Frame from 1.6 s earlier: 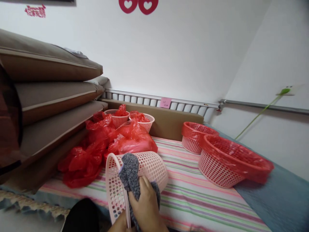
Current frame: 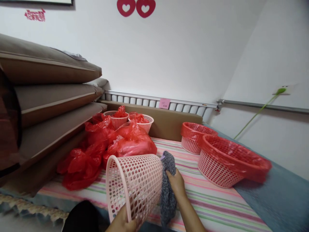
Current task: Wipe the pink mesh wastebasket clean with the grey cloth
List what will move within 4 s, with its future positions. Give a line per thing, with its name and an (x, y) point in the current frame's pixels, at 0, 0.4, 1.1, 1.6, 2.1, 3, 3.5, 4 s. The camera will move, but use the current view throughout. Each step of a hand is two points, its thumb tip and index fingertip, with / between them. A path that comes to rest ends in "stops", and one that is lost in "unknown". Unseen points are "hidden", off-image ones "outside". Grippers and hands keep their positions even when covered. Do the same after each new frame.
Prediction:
grey cloth: (168, 187) (160, 186) (134, 182) (160, 183) (168, 186) (133, 179) (151, 181) (165, 182)
left hand: (143, 215)/(145, 195) (144, 213)/(146, 192) (137, 220)/(141, 201) (146, 226)/(149, 201) (144, 229)/(147, 201) (141, 226)/(144, 207) (140, 227)/(142, 199) (143, 231)/(145, 200)
right hand: (168, 170)/(168, 167) (159, 175)/(159, 168) (138, 195)/(135, 180) (160, 170)/(160, 165) (167, 168)/(167, 165) (134, 192)/(134, 178) (153, 174)/(153, 167) (166, 169)/(166, 166)

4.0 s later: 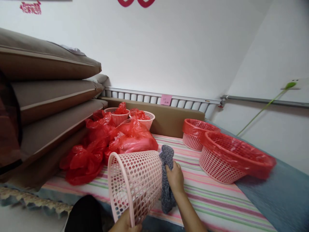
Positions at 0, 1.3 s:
right hand: (168, 165)/(168, 162) (162, 167)/(162, 161)

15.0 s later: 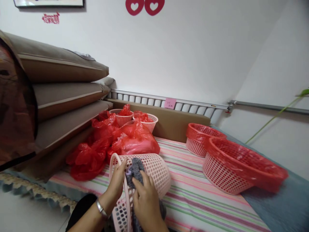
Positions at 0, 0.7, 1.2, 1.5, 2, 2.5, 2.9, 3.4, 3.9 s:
pink mesh wastebasket: (141, 182) (138, 185) (139, 187) (138, 188) (142, 182) (138, 187) (139, 187) (138, 187) (141, 182)
grey cloth: (137, 179) (149, 185) (165, 194) (150, 186) (135, 180) (151, 185) (166, 193) (149, 182) (134, 179)
left hand: (129, 158)/(132, 162) (130, 162)/(134, 160) (130, 163)/(132, 159) stops
right hand: (140, 190)/(133, 177) (153, 185)/(146, 174) (171, 175)/(168, 167) (154, 183)/(148, 172) (135, 197)/(128, 184) (155, 182)/(149, 171) (170, 174)/(167, 166) (152, 183)/(146, 172) (135, 196)/(127, 184)

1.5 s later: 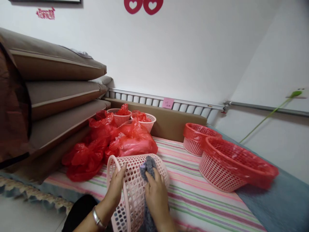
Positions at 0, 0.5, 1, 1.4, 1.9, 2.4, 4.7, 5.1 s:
pink mesh wastebasket: (136, 188) (140, 182) (137, 187) (137, 187) (136, 187) (139, 182) (140, 176) (137, 185)
grey cloth: (148, 186) (133, 180) (149, 185) (164, 192) (147, 182) (132, 179) (135, 174) (161, 184)
left hand: (127, 163)/(130, 161) (127, 164)/(129, 166) (127, 165)/(129, 161) (128, 165)/(130, 161) (127, 164)/(129, 162) (126, 165)/(129, 163) (128, 167)/(132, 164) (129, 171)/(131, 165)
right hand: (152, 183)/(146, 172) (133, 197)/(126, 185) (153, 181)/(147, 171) (168, 173)/(165, 165) (150, 183)/(144, 172) (133, 196)/(125, 184) (138, 185)/(132, 179) (164, 173)/(161, 166)

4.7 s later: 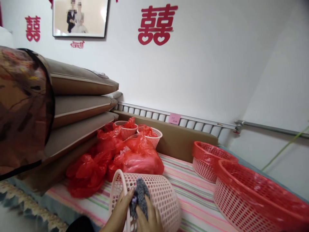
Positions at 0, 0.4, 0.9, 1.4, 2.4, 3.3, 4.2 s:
pink mesh wastebasket: (146, 200) (142, 210) (141, 216) (146, 209) (141, 216) (144, 213) (144, 213)
grey cloth: (140, 197) (168, 213) (166, 219) (138, 202) (172, 221) (147, 206) (145, 203)
left hand: (134, 187)/(138, 184) (134, 191)/(136, 185) (133, 189)/(138, 185) (133, 190)/(135, 191) (133, 194)/(140, 189) (135, 198)/(141, 195) (135, 194)/(141, 191)
right hand: (142, 211)/(137, 202) (173, 200)/(168, 190) (165, 201)/(164, 192) (134, 223)/(129, 207) (173, 197)/(171, 191) (151, 216)/(145, 203) (144, 216)/(139, 202)

